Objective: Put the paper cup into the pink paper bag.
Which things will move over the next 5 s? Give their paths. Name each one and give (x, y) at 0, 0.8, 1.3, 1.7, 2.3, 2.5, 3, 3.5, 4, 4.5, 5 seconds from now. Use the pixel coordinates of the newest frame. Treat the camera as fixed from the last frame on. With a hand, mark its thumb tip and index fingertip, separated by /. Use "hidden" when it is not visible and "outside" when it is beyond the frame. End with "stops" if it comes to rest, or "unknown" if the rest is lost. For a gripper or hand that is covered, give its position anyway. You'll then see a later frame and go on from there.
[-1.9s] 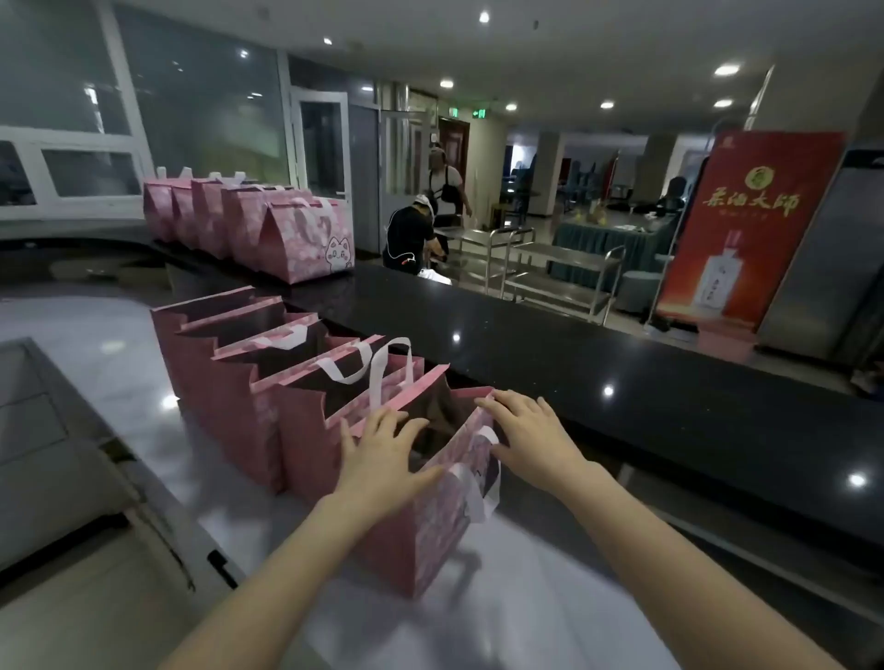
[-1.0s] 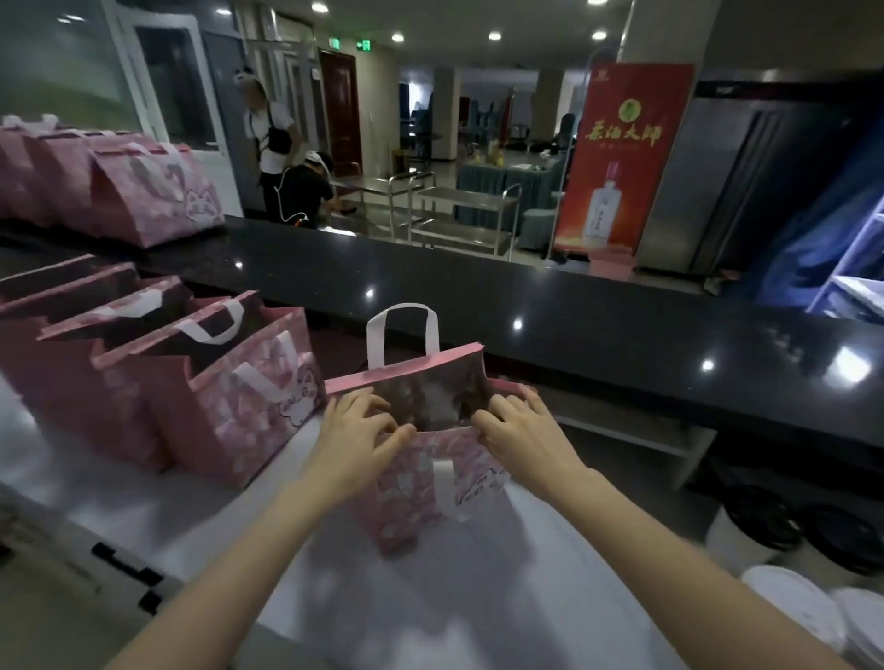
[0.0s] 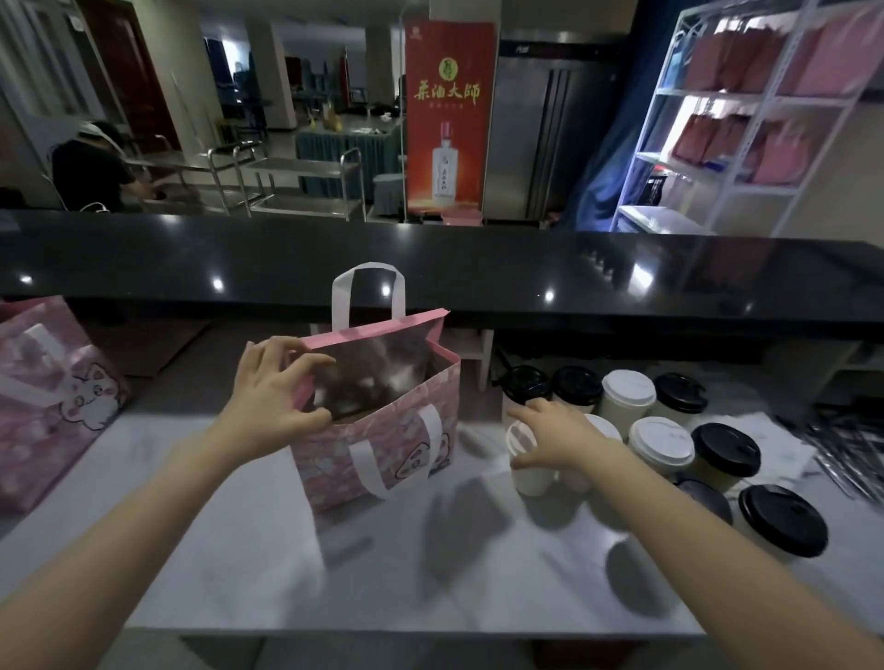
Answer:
pink paper bag with white handles: (376, 421) (381, 428) (367, 441) (366, 423) (371, 417) (361, 412) (348, 408) (340, 400) (340, 409) (378, 428) (384, 435)
paper cup with white lid: (532, 459) (521, 423) (404, 374) (375, 432) (331, 433) (322, 434) (311, 439) (316, 427) (335, 447) stops
paper cup with white lid: (594, 439) (594, 439) (594, 439) (594, 439) (594, 439) (594, 439) (594, 439) (594, 439) (594, 439) (584, 453) (577, 456)
left hand: (326, 410)/(328, 364) (338, 435)/(327, 366) (353, 456)/(326, 374) (335, 408)/(321, 377) (303, 457)/(317, 365) (300, 460)/(313, 361) (296, 459)/(300, 354) (298, 448)/(298, 347) (302, 403)/(309, 332) (356, 467)/(331, 352) (369, 481)/(329, 376)
right hand: (510, 463)/(508, 409) (529, 449)/(505, 390) (414, 401)/(380, 328) (384, 453)/(350, 393) (337, 455)/(316, 398) (329, 456)/(305, 391) (315, 458)/(292, 403) (313, 453)/(297, 415) (334, 386)/(335, 384) (584, 457)/(586, 414) (576, 472)/(565, 421)

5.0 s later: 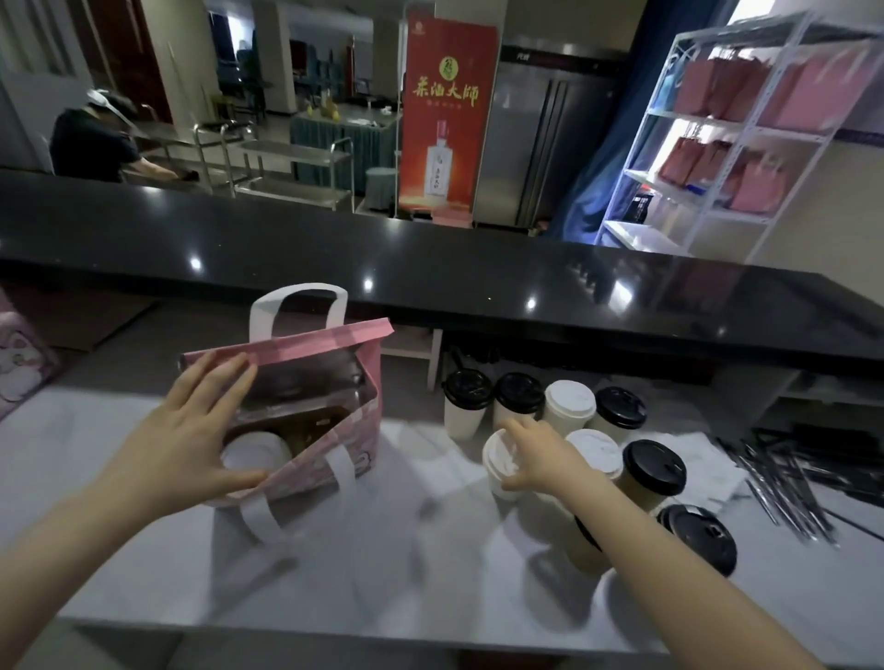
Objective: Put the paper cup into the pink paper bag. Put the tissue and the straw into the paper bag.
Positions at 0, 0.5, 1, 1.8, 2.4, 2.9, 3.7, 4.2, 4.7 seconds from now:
pink paper bag with white handles: (297, 428) (283, 418) (271, 412) (261, 397) (241, 390) (293, 391) (472, 398) hidden hidden
paper cup with white lid: (506, 464) (345, 330) (299, 412) (304, 410) (273, 376) hidden hidden hidden hidden
white tissue: hidden hidden hidden hidden hidden hidden (658, 471) (658, 471) (674, 456)
left hand: (272, 475)/(246, 363) (274, 460)/(247, 343) (273, 461)/(253, 350) (252, 430)/(247, 340) (219, 413)/(255, 349) (273, 384)/(282, 347) (644, 415)/(646, 413) (680, 444)/(687, 433) (686, 445)/(704, 420)
right hand: (503, 481)/(500, 428) (366, 368)/(362, 277) (307, 432)/(291, 380) (308, 429)/(309, 378) (304, 359)/(327, 369) (402, 363)/(394, 357) (724, 433)/(717, 424) (689, 472)/(702, 453) (707, 467)/(705, 458)

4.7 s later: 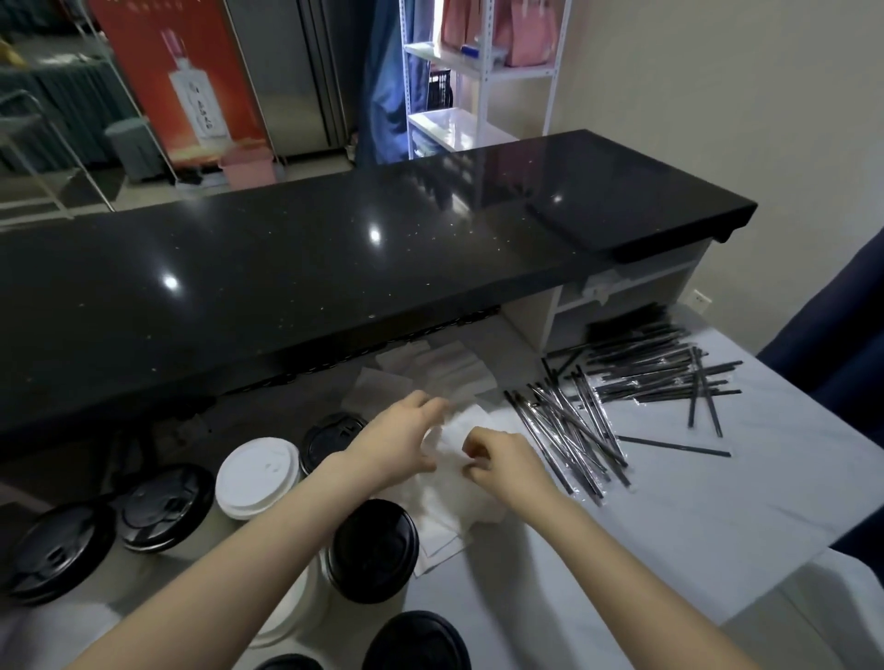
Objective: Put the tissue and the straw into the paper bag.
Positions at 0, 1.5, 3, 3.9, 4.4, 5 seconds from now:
white tissue: (460, 435) (485, 439) outside outside stops
left hand: (432, 460)/(453, 406) (457, 436)/(465, 426) outside outside outside (509, 475)/(517, 461)
right hand: (470, 470)/(465, 457) (496, 442)/(495, 430) outside outside outside (590, 477)/(589, 460)

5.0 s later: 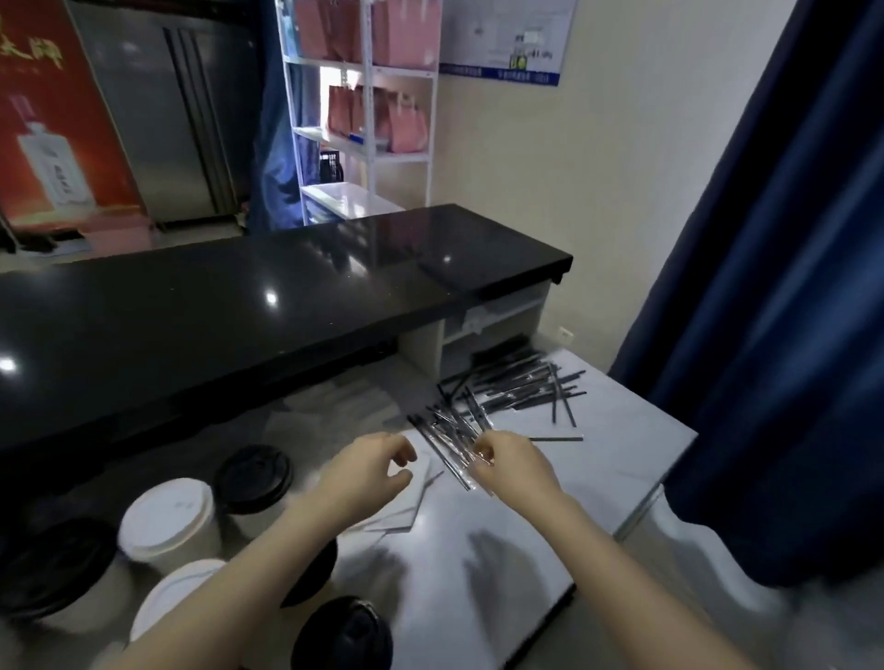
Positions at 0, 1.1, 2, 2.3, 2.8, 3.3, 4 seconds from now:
wrapped black straw: hidden (485, 440) (371, 402) (72, 478) hidden hidden outside
left hand: (408, 468)/(413, 457) (464, 440)/(470, 436) (323, 399)/(329, 390) (29, 490)/(48, 468) unknown
right hand: (472, 460)/(471, 449) (507, 455)/(494, 447) (401, 412)/(404, 404) (153, 476)/(109, 451) outside unknown

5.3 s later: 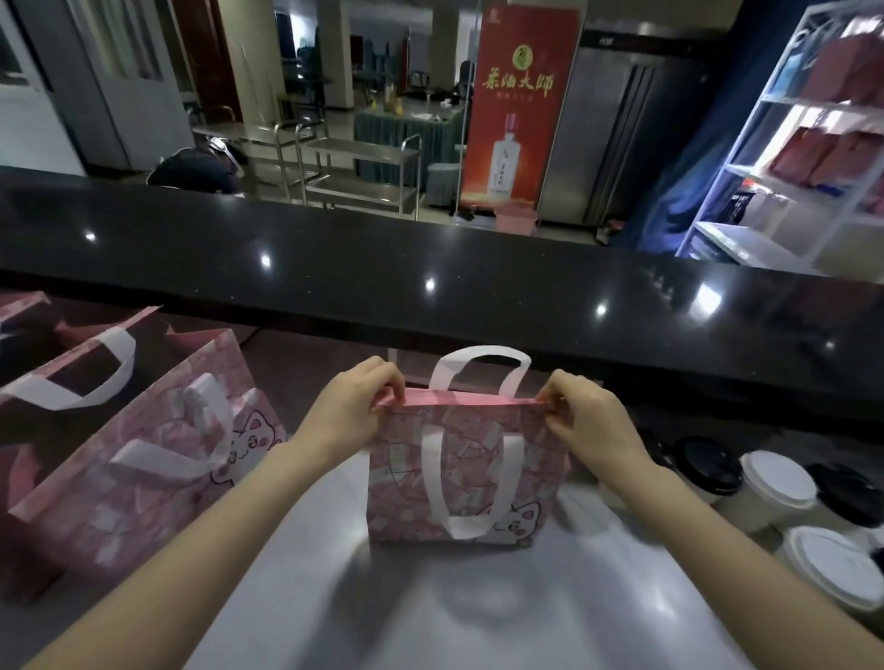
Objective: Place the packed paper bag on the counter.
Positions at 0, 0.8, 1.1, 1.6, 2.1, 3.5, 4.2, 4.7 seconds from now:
pink paper bag with white handles: (463, 467) (464, 466) (465, 463) (463, 462) (465, 468) (501, 555) (596, 503) (711, 310)
left hand: (383, 406)/(398, 400) (402, 395)/(414, 387) (442, 396)/(439, 383) (446, 395)/(440, 391) (394, 401)/(393, 399) outside/(435, 582) outside/(555, 580) (725, 406)/(708, 307)
right hand: (548, 419)/(547, 409) (539, 406)/(529, 399) (512, 407)/(508, 386) (488, 399)/(487, 392) (541, 408)/(540, 406) outside/(576, 585) outside/(774, 601) (803, 421)/outside

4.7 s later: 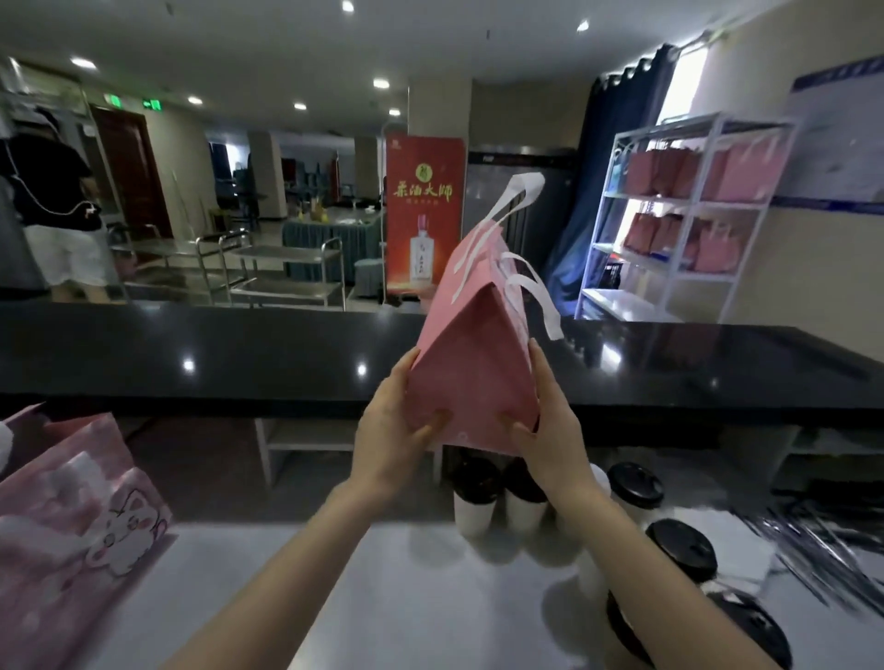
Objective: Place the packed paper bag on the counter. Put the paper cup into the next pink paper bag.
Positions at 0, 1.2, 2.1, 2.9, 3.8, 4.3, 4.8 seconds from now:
pink paper bag with white handles: (472, 352) (497, 324) stops
pink paper bag with white handles: (69, 532) (69, 532) (69, 532) (76, 546) (377, 543) stops
left hand: (450, 415)/(420, 346) (459, 367)/(443, 327) (5, 638)/outside outside (319, 558)/(304, 489) (317, 483)/(303, 461) (338, 520)/(341, 470)
right hand: (507, 419)/(536, 337) (522, 361)/(543, 314) (197, 552)/(201, 514) (95, 464)/(90, 464) (454, 502)/(443, 467) (478, 485)/(474, 453) (456, 507)/(454, 458)

